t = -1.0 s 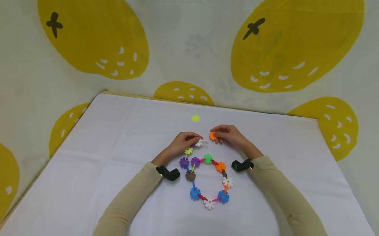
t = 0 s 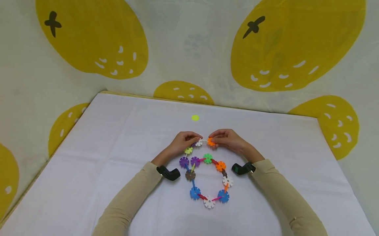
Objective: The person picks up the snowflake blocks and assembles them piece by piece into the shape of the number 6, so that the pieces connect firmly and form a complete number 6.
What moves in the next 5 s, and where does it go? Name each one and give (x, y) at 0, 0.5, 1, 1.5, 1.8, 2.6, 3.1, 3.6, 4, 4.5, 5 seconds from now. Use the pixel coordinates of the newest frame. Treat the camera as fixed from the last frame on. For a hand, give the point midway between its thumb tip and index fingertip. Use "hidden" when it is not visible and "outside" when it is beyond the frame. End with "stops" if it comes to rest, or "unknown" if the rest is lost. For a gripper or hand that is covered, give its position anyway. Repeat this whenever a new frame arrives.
orange snowflake block: (212, 142) (209, 141) (204, 142) stops
neon yellow snowflake block: (195, 118) (195, 118) (195, 118) (195, 118) (195, 118) (195, 117) (196, 119) (199, 121) (204, 126) (208, 133) (211, 142)
right hand: (215, 139) (212, 138) (208, 138) (206, 125) (204, 121) (200, 117) (201, 119) (203, 121) (208, 125) (213, 133) (218, 143)

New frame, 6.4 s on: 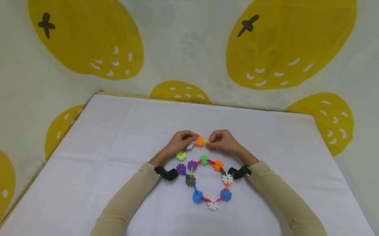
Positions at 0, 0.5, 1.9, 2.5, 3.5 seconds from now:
multicolored snowflake block chain shaped like a 6: (204, 174) (209, 163) (216, 148) (214, 147) (213, 146)
orange snowflake block: (201, 141) (213, 132) (225, 126) stops
neon yellow snowflake block: (207, 142) (219, 134) (230, 131) (230, 130) hidden
left hand: (201, 138) (197, 133) (203, 156) (203, 155) (201, 149)
right hand: (213, 145) (223, 137) (239, 129) (205, 145) (202, 146)

